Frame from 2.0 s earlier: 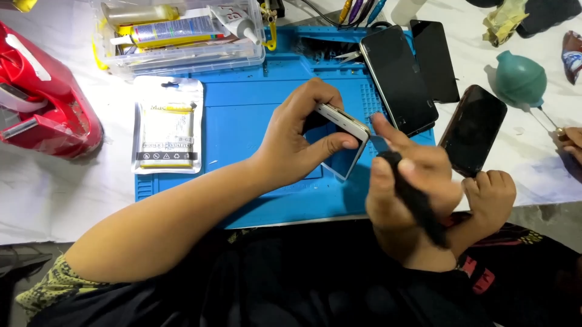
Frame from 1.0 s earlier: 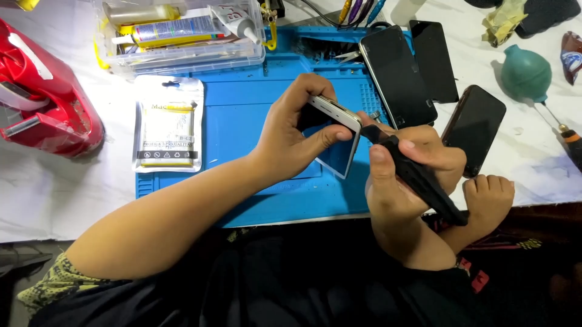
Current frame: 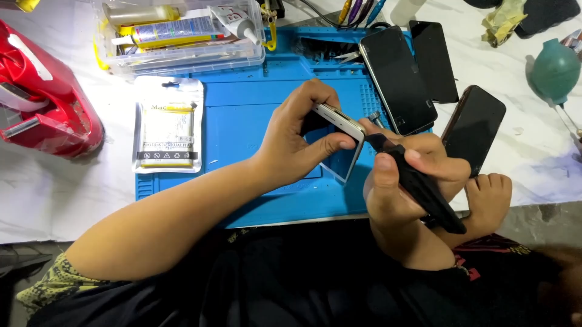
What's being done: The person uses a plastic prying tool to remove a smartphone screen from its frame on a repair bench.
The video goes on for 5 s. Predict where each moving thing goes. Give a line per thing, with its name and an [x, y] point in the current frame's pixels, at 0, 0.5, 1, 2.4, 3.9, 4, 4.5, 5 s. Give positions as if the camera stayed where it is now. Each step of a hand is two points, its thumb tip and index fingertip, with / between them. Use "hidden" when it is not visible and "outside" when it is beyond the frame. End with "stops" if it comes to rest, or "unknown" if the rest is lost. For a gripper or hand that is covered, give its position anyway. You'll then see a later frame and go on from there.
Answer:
white and gold smartphone: [335, 142] [333, 139] [332, 139] [320, 127] [338, 163] stops
black prying tool: [416, 183] [413, 184] [407, 187] [389, 178] [419, 221] [419, 224] [398, 232] [375, 212]
left hand: [355, 144]/[334, 110] [353, 142]/[333, 106] [352, 139]/[331, 103] [336, 113]/[308, 88] [360, 179]/[330, 142] [360, 179]/[331, 145] [359, 174]/[329, 143] [361, 173]/[329, 148]
right hand: [383, 160]/[421, 155] [378, 160]/[416, 155] [370, 157]/[410, 157] [359, 147]/[381, 148] [378, 202]/[398, 192] [376, 202]/[392, 193] [366, 206]/[382, 208] [366, 210]/[371, 185]

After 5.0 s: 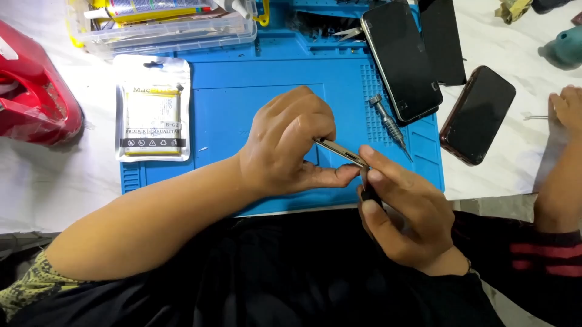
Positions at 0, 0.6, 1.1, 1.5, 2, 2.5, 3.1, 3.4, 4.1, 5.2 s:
white and gold smartphone: [340, 153] [343, 160] [329, 142] [325, 135] [323, 133] [320, 128] [320, 125] [319, 125] [305, 122] [305, 122]
black prying tool: [376, 204] [429, 209] [423, 219] [431, 207] [414, 212] [382, 200] [382, 195] [386, 192] [394, 161] [381, 167]
left hand: [363, 164]/[328, 137] [365, 171]/[332, 141] [357, 168]/[320, 119] [354, 167]/[318, 109] [350, 150]/[312, 99] [346, 139]/[308, 92] [346, 136]/[309, 90] [344, 134]/[308, 86] [322, 110]/[298, 69] [323, 108]/[295, 70]
right hand: [366, 201]/[372, 176] [380, 191]/[402, 187] [373, 196]/[405, 194] [382, 186]/[424, 170] [367, 176]/[412, 177] [357, 168]/[378, 173] [359, 170]/[383, 175] [360, 162]/[390, 167] [357, 133]/[392, 126] [348, 134]/[382, 133]

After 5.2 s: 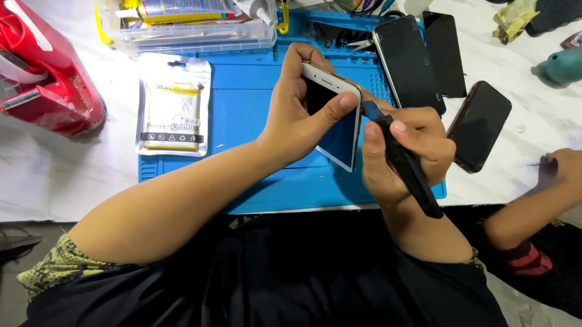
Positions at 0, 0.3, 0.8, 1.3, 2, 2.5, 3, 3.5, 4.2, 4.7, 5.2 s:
white and gold smartphone: [331, 116] [332, 118] [339, 120] [337, 120] [343, 123] [342, 125] [343, 123] [344, 123] [346, 122] [343, 123] [344, 128]
black prying tool: [403, 159] [407, 160] [410, 174] [415, 164] [436, 162] [434, 165] [431, 163] [429, 165] [404, 183] [446, 135] [438, 136]
left hand: [350, 103]/[324, 69] [353, 108]/[325, 72] [365, 123]/[329, 74] [361, 119]/[327, 76] [367, 128]/[334, 76] [368, 128]/[335, 81] [367, 130]/[335, 79] [370, 127]/[335, 77] [371, 129]/[333, 81] [369, 129]/[334, 79] [365, 119]/[340, 77]
right hand: [371, 129]/[405, 127] [372, 127]/[411, 130] [377, 136]/[397, 139] [383, 133]/[417, 132] [399, 136]/[433, 129] [402, 139]/[439, 135] [395, 136]/[436, 130] [389, 135]/[429, 134] [377, 139]/[401, 148] [406, 122]/[442, 113] [407, 124]/[435, 112]

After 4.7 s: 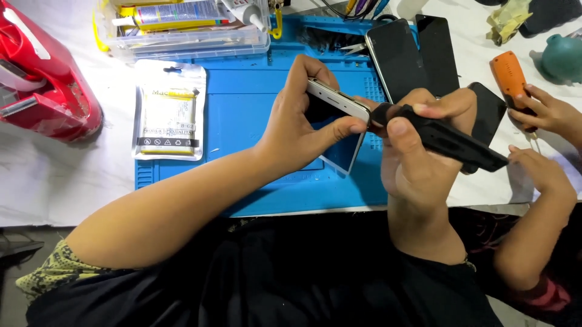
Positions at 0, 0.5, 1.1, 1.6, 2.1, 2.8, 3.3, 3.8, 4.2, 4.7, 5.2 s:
white and gold smartphone: [336, 125] [337, 131] [341, 145] [339, 137] [333, 130] [331, 131] [333, 134] [336, 135] [338, 132] [335, 126] [331, 128]
black prying tool: [438, 137] [430, 138] [432, 161] [428, 169] [404, 177] [403, 179] [422, 162] [423, 168] [426, 180] [414, 181] [392, 182]
left hand: [362, 132]/[326, 82] [357, 122]/[332, 80] [354, 125]/[340, 93] [356, 127]/[333, 90] [358, 122]/[320, 87] [357, 129]/[316, 88] [354, 129]/[324, 90] [358, 135]/[328, 91] [362, 144]/[327, 93] [363, 139]/[322, 90] [358, 129]/[324, 86]
right hand: [398, 125]/[434, 115] [399, 126]/[427, 114] [390, 141]/[429, 130] [386, 140]/[426, 134] [371, 140]/[404, 143] [369, 140]/[404, 149] [390, 139]/[423, 136] [385, 143]/[422, 139] [385, 151]/[428, 151] [378, 147]/[413, 148] [367, 151]/[398, 154]

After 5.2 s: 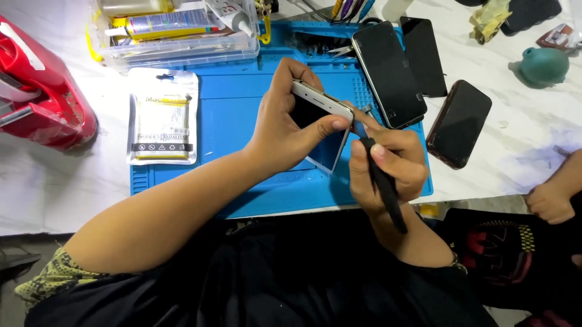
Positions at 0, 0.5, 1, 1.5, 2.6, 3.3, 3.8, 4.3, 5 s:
white and gold smartphone: [321, 125] [321, 127] [318, 124] [322, 122] [320, 138] [322, 141] [316, 125] [287, 91] [276, 82]
black prying tool: [381, 177] [401, 163] [396, 167] [420, 129] [400, 174] [399, 174] [401, 164] [394, 171] [366, 182]
left hand: [347, 127]/[312, 85] [345, 130]/[313, 88] [344, 124]/[303, 84] [348, 122]/[311, 80] [326, 104]/[317, 83] [320, 99]/[317, 86] [295, 71]/[302, 74] [251, 48]/[267, 25] [251, 52]/[246, 23]
right hand: [357, 148]/[386, 150] [372, 143]/[403, 138] [362, 131]/[395, 135] [380, 120]/[408, 108] [364, 147]/[401, 144] [363, 149]/[400, 140] [363, 138]/[398, 134] [349, 154]/[382, 144] [331, 151]/[348, 153]

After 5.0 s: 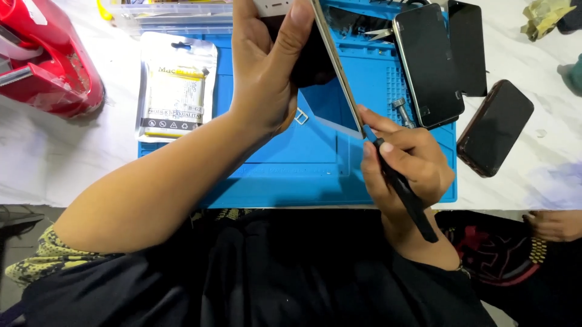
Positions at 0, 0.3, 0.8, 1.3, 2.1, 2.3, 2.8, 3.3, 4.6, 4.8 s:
white and gold smartphone: [318, 65] [316, 62] [316, 69] [317, 74] [330, 92] [330, 91] [334, 91] [328, 91] [326, 84] [328, 85]
black prying tool: [400, 184] [385, 193] [369, 194] [376, 197] [390, 206] [411, 197] [432, 177] [425, 171] [363, 177] [382, 178]
left hand: [298, 28]/outside [296, 26]/outside [313, 48]/outside [325, 72]/[268, 16] [330, 71]/[288, 36] [335, 76]/[283, 38] [340, 64]/[294, 29] [350, 71]/[299, 31] [352, 69]/[291, 43] [352, 72]/[291, 45]
right hand: [362, 147]/[385, 152] [358, 142]/[373, 155] [364, 154]/[383, 147] [361, 154]/[381, 147] [369, 159]/[386, 161] [375, 157]/[409, 163] [388, 155]/[418, 142] [375, 149]/[411, 144] [355, 131]/[357, 145] [363, 130]/[377, 142]

